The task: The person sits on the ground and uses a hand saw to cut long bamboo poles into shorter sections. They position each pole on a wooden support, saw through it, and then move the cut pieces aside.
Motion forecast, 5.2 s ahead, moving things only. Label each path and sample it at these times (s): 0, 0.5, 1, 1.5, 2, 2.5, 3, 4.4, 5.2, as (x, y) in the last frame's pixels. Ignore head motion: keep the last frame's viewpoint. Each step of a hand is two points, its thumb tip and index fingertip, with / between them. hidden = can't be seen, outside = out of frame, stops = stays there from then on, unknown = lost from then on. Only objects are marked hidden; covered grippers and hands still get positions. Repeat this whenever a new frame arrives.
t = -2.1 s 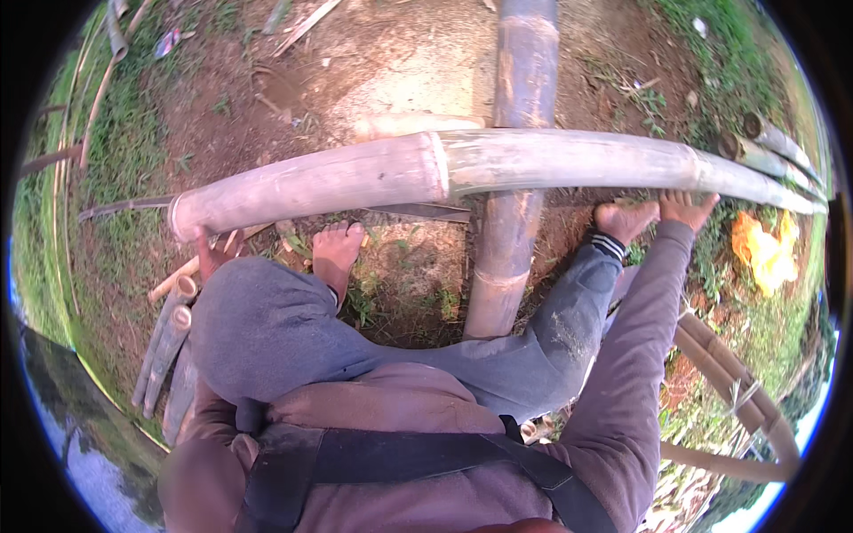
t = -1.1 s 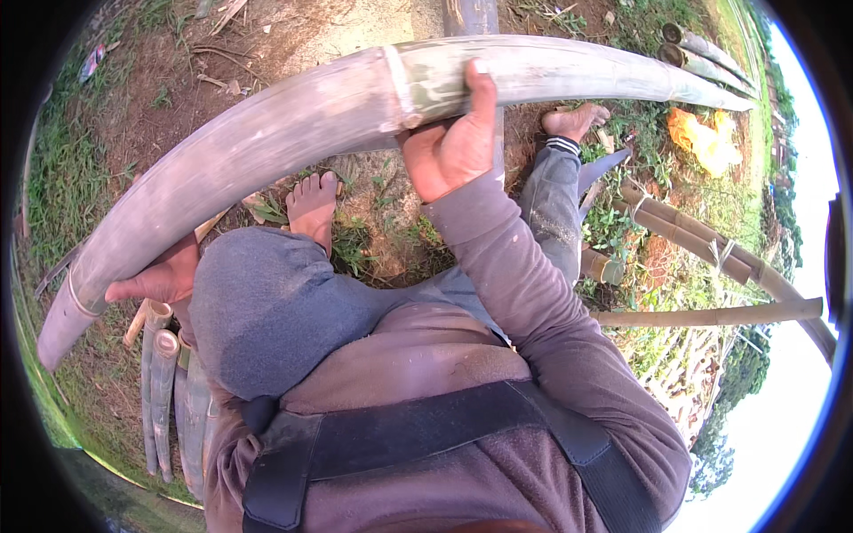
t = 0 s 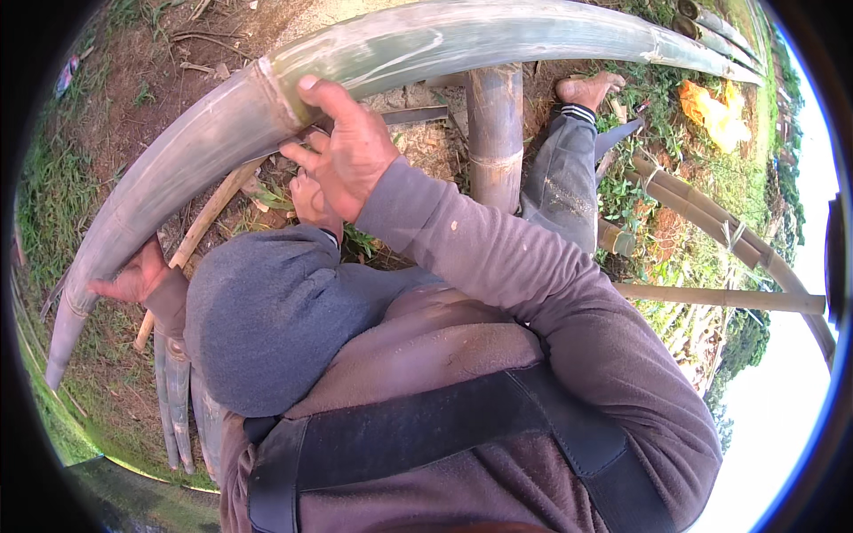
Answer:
long thick green bamboo pole: (320, 73) (306, 96) (293, 78) (310, 52) stops
thin split bamboo strip: (404, 116) (404, 116) (208, 241) (196, 294) (176, 329) (141, 303) (139, 291) (117, 266) (225, 110)
left hand: (94, 297)/(100, 231) (112, 255)/(125, 225) (137, 240)/(151, 223) (174, 233)/(180, 234) (131, 310)/(135, 289) (94, 317)/(91, 305) (91, 317)/(89, 309) (179, 175)/(161, 153) (207, 155)/(204, 130)
right hand: (309, 88)/(304, 90) (402, 138)/(405, 109) (429, 175)/(440, 158) (556, 153)/(570, 136) (524, 124)/(527, 97) (403, 134)/(395, 99) (355, 157)/(350, 122) (337, 97)/(337, 63) (570, 155)/(570, 151)

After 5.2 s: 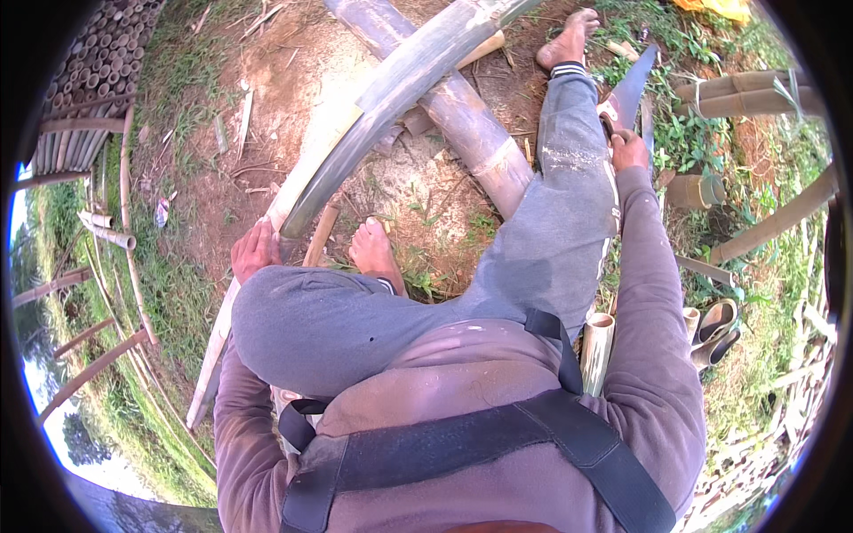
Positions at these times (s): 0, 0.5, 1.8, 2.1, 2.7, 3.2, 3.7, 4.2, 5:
thin split bamboo strip: (283, 207) (267, 222) (234, 307) (228, 300) (220, 318) (261, 388) (226, 388) stops
hand saw with orange handle: (624, 104) (627, 113) (400, 226) (346, 163) (321, 175) (356, 154) (320, 177) (349, 168) (321, 165)
left hand: (274, 239)/(266, 222) (276, 235)/(267, 217) (292, 230)/(280, 209) (292, 221)/(280, 201) (289, 223)/(276, 204) (339, 298)/(329, 285) (304, 203)/(282, 176) (315, 227)/(279, 189) (312, 224)/(277, 184)
right hand: (609, 131)/(611, 129) (592, 141)/(601, 138) (492, 231)/(496, 196) (445, 163)/(450, 134) (428, 159)/(435, 129) (453, 142)/(456, 112) (426, 150)/(430, 118) (455, 196)/(466, 161) (425, 152)/(431, 120)

